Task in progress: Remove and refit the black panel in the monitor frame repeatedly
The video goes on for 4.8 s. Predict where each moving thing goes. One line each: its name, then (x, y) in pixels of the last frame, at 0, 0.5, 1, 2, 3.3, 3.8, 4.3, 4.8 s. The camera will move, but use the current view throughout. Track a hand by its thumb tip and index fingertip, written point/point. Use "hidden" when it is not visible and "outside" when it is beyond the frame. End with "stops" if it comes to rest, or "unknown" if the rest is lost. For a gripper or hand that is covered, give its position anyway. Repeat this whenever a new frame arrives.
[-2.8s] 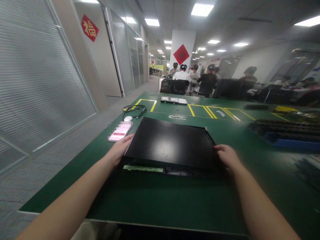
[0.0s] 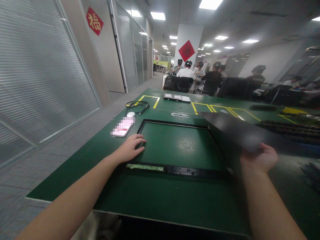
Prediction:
black flat display panel: (238, 131) (241, 134) (244, 138) (244, 138) (190, 132) (185, 128) (186, 117) (184, 127)
left hand: (147, 148)/(147, 144) (147, 148)/(147, 144) (146, 148)/(147, 144) (145, 148)/(147, 144) (128, 126)/(141, 125) (131, 133)/(137, 117) (135, 135)/(131, 118) (141, 139)/(137, 126)

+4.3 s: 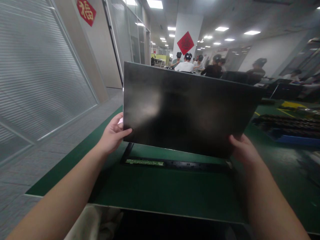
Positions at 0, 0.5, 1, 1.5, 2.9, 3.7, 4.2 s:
black flat display panel: (186, 111) (183, 122) (182, 130) stops
left hand: (134, 131)/(129, 113) (141, 135)/(135, 121) (143, 139)/(139, 126) stops
right hand: (227, 136)/(228, 129) (222, 136)/(222, 132) (217, 139)/(216, 135) stops

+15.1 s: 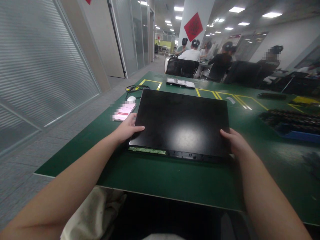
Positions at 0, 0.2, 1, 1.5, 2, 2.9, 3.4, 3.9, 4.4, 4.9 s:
black flat display panel: (182, 121) (182, 121) (183, 121) (183, 121) (183, 121) (181, 121) (177, 123) (175, 126) stops
right hand: (218, 131)/(218, 128) (218, 131)/(218, 128) (218, 131)/(218, 128) (218, 132)/(219, 128) (218, 131)/(219, 129) (218, 131)/(220, 127) (224, 130)/(229, 123) (224, 129)/(225, 122) (225, 129)/(225, 124) (224, 129)/(225, 125)

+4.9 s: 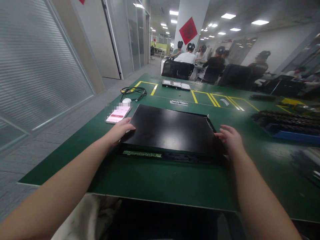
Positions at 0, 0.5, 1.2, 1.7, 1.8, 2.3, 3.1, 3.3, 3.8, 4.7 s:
right hand: (219, 130)/(220, 127) (219, 130)/(220, 128) (216, 133)/(218, 129) (216, 134)/(215, 132) (216, 134)/(215, 132) (215, 134)/(214, 133) (215, 135)/(213, 135) stops

